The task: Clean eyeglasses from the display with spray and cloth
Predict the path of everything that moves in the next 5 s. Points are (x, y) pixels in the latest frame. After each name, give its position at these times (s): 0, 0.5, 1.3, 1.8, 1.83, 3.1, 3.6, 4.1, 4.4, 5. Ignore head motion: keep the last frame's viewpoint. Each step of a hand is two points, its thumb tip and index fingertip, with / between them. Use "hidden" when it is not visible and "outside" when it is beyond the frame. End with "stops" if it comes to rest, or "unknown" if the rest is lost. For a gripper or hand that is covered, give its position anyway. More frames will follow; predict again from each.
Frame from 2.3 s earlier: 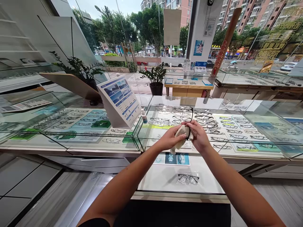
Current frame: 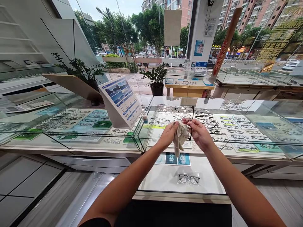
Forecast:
black-framed eyeglasses: (189, 125) (182, 131) (182, 130) (184, 133) (184, 133) (192, 119) (196, 105) (197, 104) (189, 91) (184, 87)
beige cleaning cloth: (180, 137) (174, 133) (176, 133) (176, 139) (176, 139) (167, 125) (170, 95) (171, 100) (158, 96) (153, 95)
left hand: (180, 121)/(180, 128) (171, 115)/(176, 122) (183, 130)/(180, 126) (178, 121)/(179, 128) (177, 121)/(179, 128) (171, 110)/(169, 115) (186, 103)/(178, 77) (190, 114)/(182, 86) (182, 102)/(164, 77) (178, 97)/(158, 79)
right hand: (189, 123)/(189, 126) (178, 132)/(180, 134) (180, 132)/(180, 132) (180, 133)/(181, 134) (180, 133)/(181, 134) (192, 119)/(193, 123) (197, 99)/(198, 105) (202, 101)/(198, 109) (195, 106)/(208, 81) (196, 99)/(210, 78)

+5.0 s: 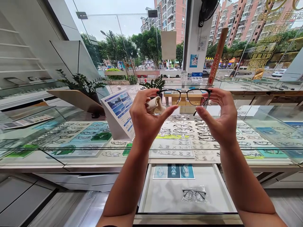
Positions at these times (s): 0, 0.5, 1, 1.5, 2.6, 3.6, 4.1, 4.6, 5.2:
right hand: (196, 108)/(207, 89) (195, 107)/(203, 91) (196, 107)/(203, 93) (196, 107)/(204, 93) (193, 107)/(199, 94) (193, 108)/(200, 91) (193, 108)/(200, 89) (201, 100)/(199, 95) (203, 98)/(200, 96)

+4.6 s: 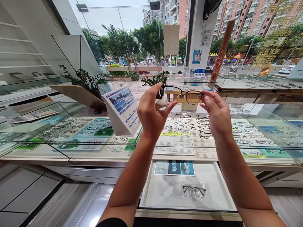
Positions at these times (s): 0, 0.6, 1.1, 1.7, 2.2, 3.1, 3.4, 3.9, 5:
black-framed eyeglasses: (183, 95) (183, 97) (184, 99) (186, 101) (192, 116) (193, 120) (193, 116) (189, 113) (174, 106)
beige cleaning cloth: (160, 103) (159, 104) (160, 108) (161, 106) (173, 116) (174, 117) (172, 116) (173, 115) (169, 104)
left hand: (177, 103)/(164, 83) (179, 106)/(162, 90) (181, 109)/(162, 92) (180, 109)/(165, 93) (187, 123)/(180, 105) (184, 127)/(181, 107) (172, 122)/(175, 112) (173, 118)/(173, 115) (168, 108)/(168, 109)
right hand: (204, 97)/(201, 92) (206, 95)/(203, 94) (205, 95)/(203, 97) (206, 97)/(205, 98) (194, 114)/(194, 115) (191, 118)/(193, 122) (192, 114)/(194, 118) (188, 112)/(190, 114) (189, 104)/(199, 114)

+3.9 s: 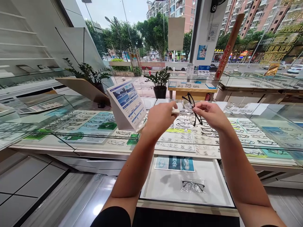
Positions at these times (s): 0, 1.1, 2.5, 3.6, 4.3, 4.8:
black-framed eyeglasses: (192, 109) (176, 102) hidden hidden hidden hidden
beige cleaning cloth: (175, 111) (177, 99) hidden (213, 113) hidden (182, 123)
clear pink-framed eyeglasses: hidden hidden hidden (192, 101) (187, 101) (184, 99)
left hand: (176, 114)/(176, 111) (171, 104)/(171, 105) (167, 115)/(166, 112) (195, 103)/(185, 104) (191, 107)/(181, 109) (186, 105)/(182, 107)
right hand: (191, 109)/(193, 111) (193, 101)/(202, 111) (200, 96)/(214, 111) (192, 103)/(194, 107) (194, 106)/(194, 110) (215, 95)/(214, 93)

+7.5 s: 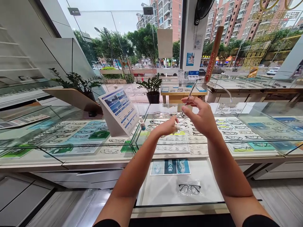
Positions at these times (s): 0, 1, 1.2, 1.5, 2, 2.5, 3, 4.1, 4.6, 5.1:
beige cleaning cloth: (176, 129) (167, 135) stops
clear pink-framed eyeglasses: (190, 98) (189, 98) (188, 98) (187, 99) (187, 98) (186, 100) (178, 105) (179, 102) stops
small spray bottle: (143, 124) (143, 126) (143, 126) (143, 126) (140, 114) (150, 107) (156, 109) (167, 112) (163, 107) (142, 114)
left hand: (175, 129)/(177, 124) (150, 115)/(145, 110) (146, 120)/(141, 116) (144, 124)/(141, 119) (146, 112)/(144, 112) (156, 98)/(161, 102) (162, 96)/(166, 111) (173, 105)/(169, 116) (165, 100)/(166, 112) (146, 113)/(146, 113)
right hand: (182, 107)/(181, 102) (181, 108)/(180, 103) (181, 109)/(179, 104) (180, 109)/(178, 104) (179, 109)/(178, 105) (179, 108)/(177, 105) (177, 112)/(172, 113) (178, 106)/(173, 106) stops

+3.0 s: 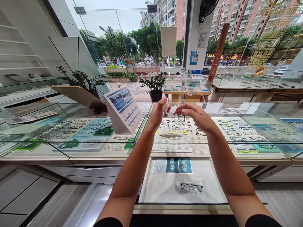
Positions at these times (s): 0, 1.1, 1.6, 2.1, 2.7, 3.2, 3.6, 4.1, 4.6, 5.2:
beige cleaning cloth: (170, 134) (170, 134) (170, 134) (170, 134) (170, 134) (170, 134) (176, 133) (181, 132) (174, 125) (171, 122)
clear pink-framed eyeglasses: (182, 104) (183, 101) (185, 100) (185, 100) (184, 100) (185, 99) (185, 100) (186, 99) (190, 97) (190, 98)
small spray bottle: (165, 106) (177, 110) (171, 105) (146, 113) (146, 118) stops
left hand: (166, 94)/(169, 109) (177, 104)/(173, 115) (169, 99)/(169, 111) (149, 112)/(149, 111) (150, 120)/(148, 118) (158, 111)/(149, 100) (180, 137)/(180, 135) (179, 135)/(178, 132) (175, 105)/(173, 106) (175, 109)/(174, 107)
right hand: (181, 110)/(176, 112) (183, 105)/(177, 105) (183, 105)/(178, 105) (183, 105)/(178, 105) (183, 105)/(178, 105) (184, 105)/(178, 105) (184, 104)/(178, 105) (185, 105)/(179, 105) (192, 100)/(185, 100) (191, 100)/(185, 100)

